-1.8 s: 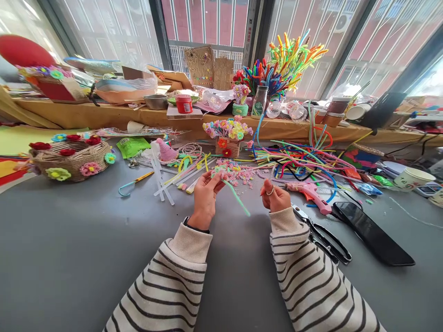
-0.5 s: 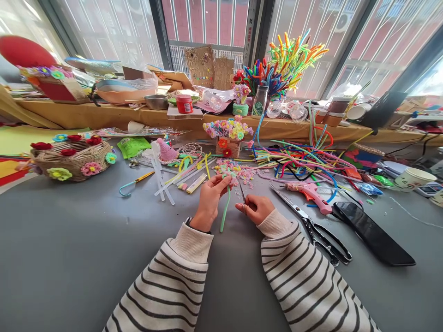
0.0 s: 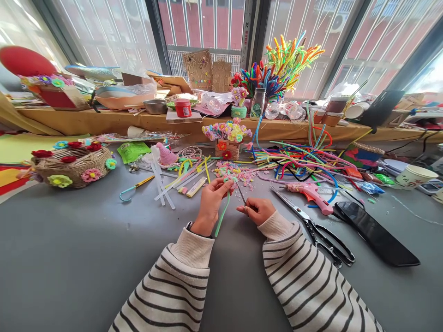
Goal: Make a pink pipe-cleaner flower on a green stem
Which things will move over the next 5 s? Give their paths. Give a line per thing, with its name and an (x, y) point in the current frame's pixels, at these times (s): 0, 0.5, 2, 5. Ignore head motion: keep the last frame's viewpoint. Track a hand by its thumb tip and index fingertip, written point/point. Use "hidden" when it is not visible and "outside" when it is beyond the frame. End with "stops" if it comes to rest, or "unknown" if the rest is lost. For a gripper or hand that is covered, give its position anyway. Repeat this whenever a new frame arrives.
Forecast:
small silver scissors: (242, 196) (242, 198) (243, 198) (254, 201)

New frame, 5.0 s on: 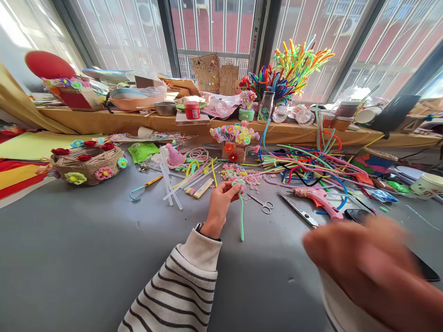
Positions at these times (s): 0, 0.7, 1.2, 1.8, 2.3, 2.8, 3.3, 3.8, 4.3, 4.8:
pink pipe-cleaner flower with green stem: (242, 205) (241, 202) (244, 202) (241, 203) (244, 203) (243, 203) (242, 203) (247, 190) (239, 184) (238, 187)
left hand: (241, 186)/(238, 186) (237, 184)/(236, 186) (245, 190)/(244, 188) (245, 190)/(244, 189) (248, 194)/(248, 192) (246, 195)/(247, 195) (248, 195)/(248, 193) (252, 195)/(250, 187) (247, 190)/(246, 190) (247, 192)/(246, 191)

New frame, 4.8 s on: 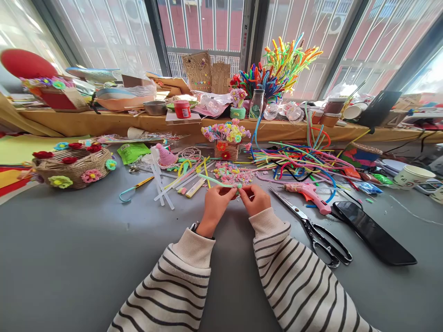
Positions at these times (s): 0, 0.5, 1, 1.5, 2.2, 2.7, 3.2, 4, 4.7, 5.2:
pink pipe-cleaner flower with green stem: (229, 185) (229, 185) (231, 182) (233, 177) (238, 178) (242, 183) (254, 181) (248, 188) (239, 189) (237, 189)
left hand: (238, 189)/(237, 189) (238, 190)/(237, 189) (238, 192)/(236, 192) (238, 190)/(237, 187) (237, 190)/(239, 184) (241, 191)/(234, 182) (247, 196)/(245, 188) (229, 178)/(246, 186) (227, 177)/(241, 187) (231, 181)/(232, 197)
right hand: (241, 189)/(240, 192) (243, 187)/(242, 186) (241, 192)/(240, 195) (241, 190)/(240, 188) (239, 190)/(240, 192) (248, 183)/(246, 190) (251, 184)/(249, 186) (250, 183)/(250, 185) (244, 186)/(247, 191) (242, 187)/(243, 193)

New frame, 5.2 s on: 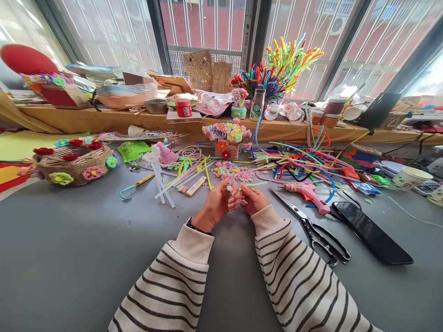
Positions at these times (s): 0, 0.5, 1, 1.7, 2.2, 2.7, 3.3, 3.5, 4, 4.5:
pink pipe-cleaner flower with green stem: (237, 187) (244, 186) (248, 183) (246, 185) (246, 185) (244, 186) (244, 187) (244, 188) (241, 185) (237, 184)
left hand: (231, 180)/(233, 195) (239, 184)/(235, 184) (243, 189)/(245, 193) (241, 191)/(246, 196) (236, 181)/(240, 191) (235, 181)/(237, 192) (236, 183)/(235, 193) (235, 182)/(234, 193) (235, 181)/(247, 180) (237, 186)/(243, 178)
right hand: (243, 186)/(243, 192) (243, 185)/(244, 190) (244, 186)/(245, 190) (247, 184)/(247, 187) (247, 184)/(249, 187) (249, 182)/(249, 185) (252, 181)/(252, 185) (256, 180)/(255, 183) (258, 178)/(253, 181) (243, 186)/(242, 186)

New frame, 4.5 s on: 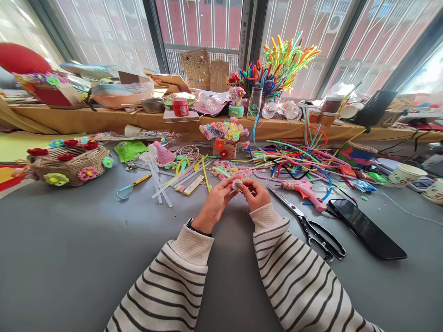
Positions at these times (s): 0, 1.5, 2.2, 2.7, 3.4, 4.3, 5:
pink pipe-cleaner flower with green stem: (235, 183) (232, 183) (236, 180) (231, 182) (222, 178) (230, 185) (233, 190)
left hand: (234, 185)/(240, 177) (237, 189)/(234, 184) (236, 186)/(236, 182) (224, 179)/(228, 179) (212, 176)/(225, 176) (219, 176)/(234, 176) (229, 181)/(241, 181)
right hand: (240, 185)/(240, 185) (240, 187)/(238, 189) (239, 187)/(241, 193) (249, 179)/(243, 199) (246, 179)/(238, 201) (244, 183)/(229, 184) (249, 180)/(232, 188)

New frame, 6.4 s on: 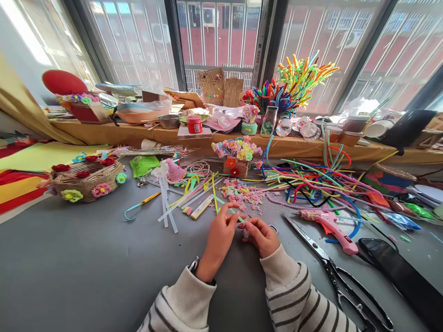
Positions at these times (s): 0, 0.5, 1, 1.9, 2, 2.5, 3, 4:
short yellow pipe-cleaner piece: hidden (223, 213) (223, 213) (223, 213) (225, 213) (239, 232) (252, 224) (249, 225)
left hand: (240, 214)/(239, 208) (212, 214)/(211, 209) (208, 215)/(210, 211) (223, 215)/(223, 216) (220, 216)/(219, 218) (231, 233)/(231, 236) (246, 220)/(246, 223) (246, 225)/(250, 219)
right hand: (248, 223)/(246, 226) (244, 226)/(242, 224) (243, 227)/(242, 227) (244, 227)/(242, 227) (242, 229)/(241, 228) (241, 230)/(239, 219) (252, 223)/(247, 218) (253, 224)/(249, 224)

